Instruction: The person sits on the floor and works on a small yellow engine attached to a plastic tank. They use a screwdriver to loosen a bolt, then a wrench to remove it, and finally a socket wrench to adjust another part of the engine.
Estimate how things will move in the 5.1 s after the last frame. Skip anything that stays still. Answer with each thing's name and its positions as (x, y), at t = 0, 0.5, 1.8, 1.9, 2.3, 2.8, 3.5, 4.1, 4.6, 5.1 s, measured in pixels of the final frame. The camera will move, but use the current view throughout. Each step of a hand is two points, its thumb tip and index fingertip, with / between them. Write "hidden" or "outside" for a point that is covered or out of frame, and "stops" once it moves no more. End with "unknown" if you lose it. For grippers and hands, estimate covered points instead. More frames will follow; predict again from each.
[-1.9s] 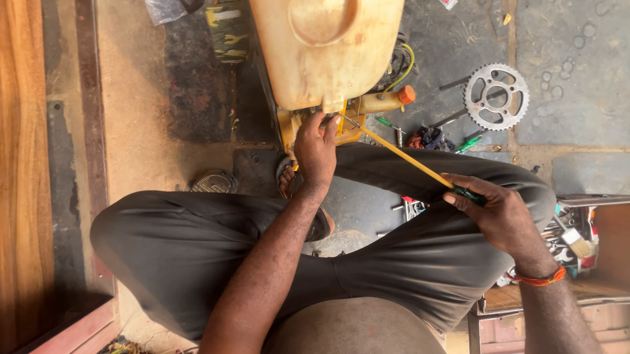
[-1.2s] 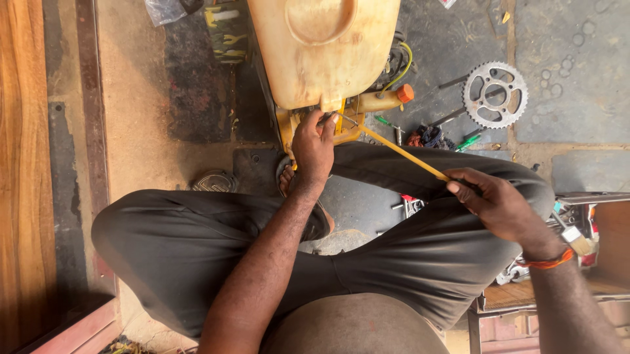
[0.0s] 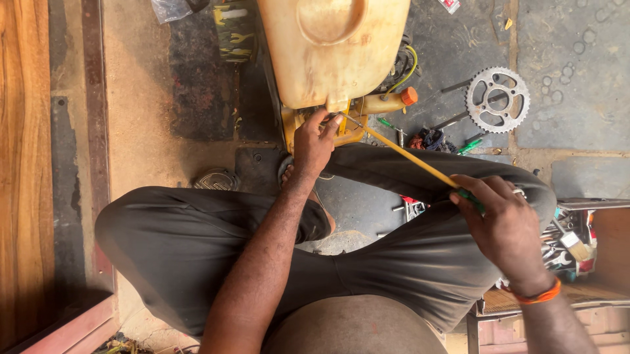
long yellow screwdriver with green handle: (415, 159) (413, 166) (406, 181) (409, 179) (406, 179) (403, 181) (409, 178) (403, 180) (406, 180) (401, 171)
right hand: (453, 198)/(457, 179) (445, 208)/(451, 184) (442, 227)/(443, 209) (443, 228)/(444, 209) (437, 227)/(439, 208) (429, 232)/(437, 212) (443, 219)/(441, 207) (432, 222)/(432, 209) (436, 221)/(438, 205) (427, 214)/(438, 198)

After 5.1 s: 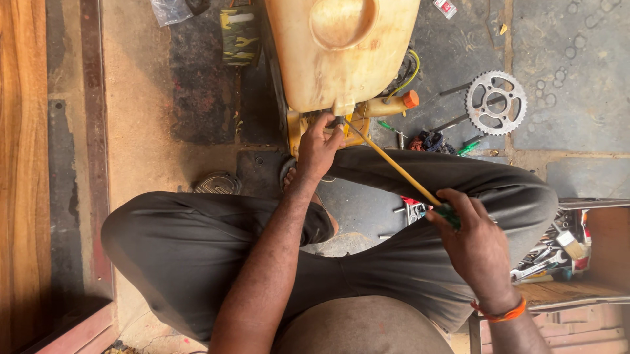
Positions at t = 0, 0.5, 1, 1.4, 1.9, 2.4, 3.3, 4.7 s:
long yellow screwdriver with green handle: (404, 173) (419, 175) (415, 174) (417, 161) (431, 156) (442, 155) hidden (445, 146)
yellow engine sprayer with plastic tank: (342, 66) (342, 66) (342, 66) (342, 66) (342, 66) (342, 66) (340, 57) (347, 30)
left hand: (341, 127)/(337, 120) (345, 123)/(335, 115) (349, 126)/(335, 128) (348, 122)/(334, 125) (340, 124)/(330, 123) (340, 140)/(315, 116) (347, 104)/(312, 88) (345, 50)/(329, 48)
right hand: (430, 215)/(440, 199) (443, 213)/(449, 201) (436, 205)/(443, 192) (443, 201)/(450, 190) (453, 196)/(459, 186) (468, 200)/(468, 187) (438, 239)/(436, 246) (480, 193)/(477, 185)

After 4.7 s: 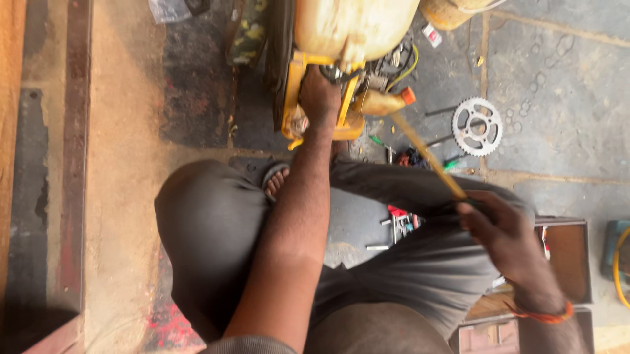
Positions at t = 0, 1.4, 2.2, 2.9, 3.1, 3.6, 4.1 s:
long yellow screwdriver with green handle: (433, 162) (367, 141) (382, 127) (383, 121) (383, 121) (379, 124) (377, 121)
left hand: (339, 66)/(323, 62) (339, 79)/(324, 74) (336, 76)/(323, 71) (336, 72)/(324, 67) (335, 71)/(323, 66) (338, 71)/(323, 67) (341, 70)/(323, 67)
right hand: (464, 207)/(461, 200) (388, 151)/(363, 161) (389, 133)/(394, 134) (395, 145)/(403, 137) (393, 146)/(401, 135) (386, 146)/(397, 142) (391, 143)/(400, 124)

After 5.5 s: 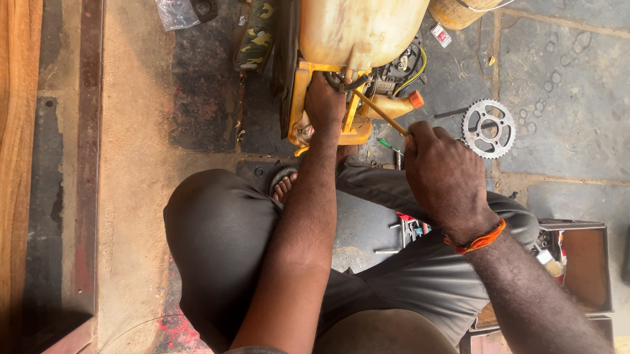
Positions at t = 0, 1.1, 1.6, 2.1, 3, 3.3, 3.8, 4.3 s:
right hand: (408, 137)/(415, 137) (407, 145)/(416, 139) (397, 153)/(408, 145) (404, 149)/(411, 141) (410, 153)/(415, 143) (414, 152)/(415, 145) (415, 149)/(421, 139) (416, 143)/(419, 131)

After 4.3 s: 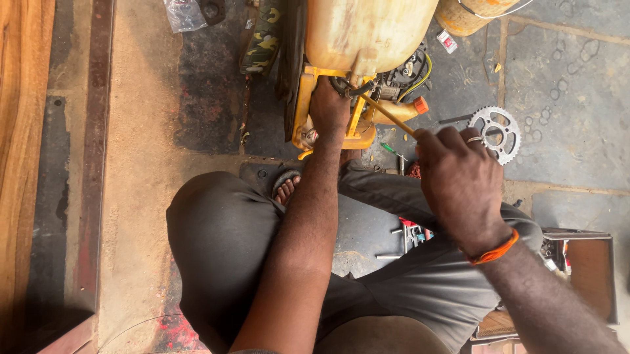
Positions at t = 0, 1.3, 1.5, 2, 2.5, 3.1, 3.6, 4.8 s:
long yellow screwdriver with green handle: (402, 125) (398, 129) (399, 129) (401, 128) (405, 127) (422, 131) (423, 156) (470, 248)
yellow engine sprayer with plastic tank: (362, 57) (362, 57) (361, 58) (360, 59) (360, 58) (362, 58) (357, 58) (302, 69)
left hand: (353, 81)/(334, 78) (343, 80)/(332, 79) (342, 82)/(331, 82) (345, 79)/(331, 81) (342, 81)/(331, 81) (345, 79)/(333, 81) (342, 80)/(332, 84) (299, 90)/(280, 81)
right hand: (419, 149)/(422, 137) (413, 156)/(424, 142) (415, 151)/(426, 143) (420, 150)/(424, 134) (418, 151)/(432, 133) (446, 150)/(457, 148) (462, 187)/(466, 186) (466, 256)/(469, 249)

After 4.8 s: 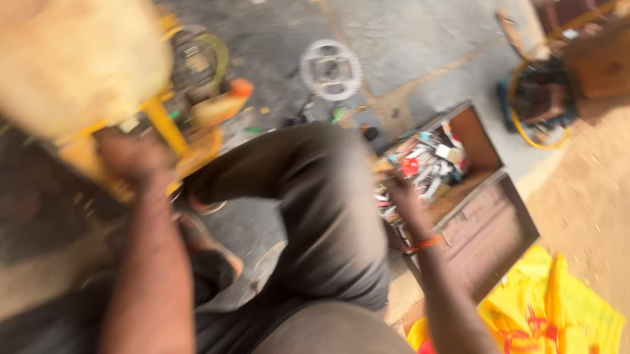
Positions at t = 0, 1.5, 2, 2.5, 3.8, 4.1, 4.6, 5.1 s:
long yellow screwdriver with green handle: (384, 169) (297, 165) hidden hidden hidden hidden hidden hidden
pliers with pink handles: hidden (298, 169) (310, 169) hidden (231, 155) (215, 131) (209, 119) (202, 124)
yellow engine sprayer with plastic tank: (123, 93) hidden (86, 101) (92, 88) (162, 69) (171, 62) (178, 67) (177, 71)
right hand: (384, 178)/(385, 169) (303, 191)/(310, 181) (314, 201)/(321, 183) (323, 172)/(324, 173) (237, 162)/(213, 158) (222, 129)/(197, 134) (215, 101)/(193, 123) (205, 103)/(180, 119)

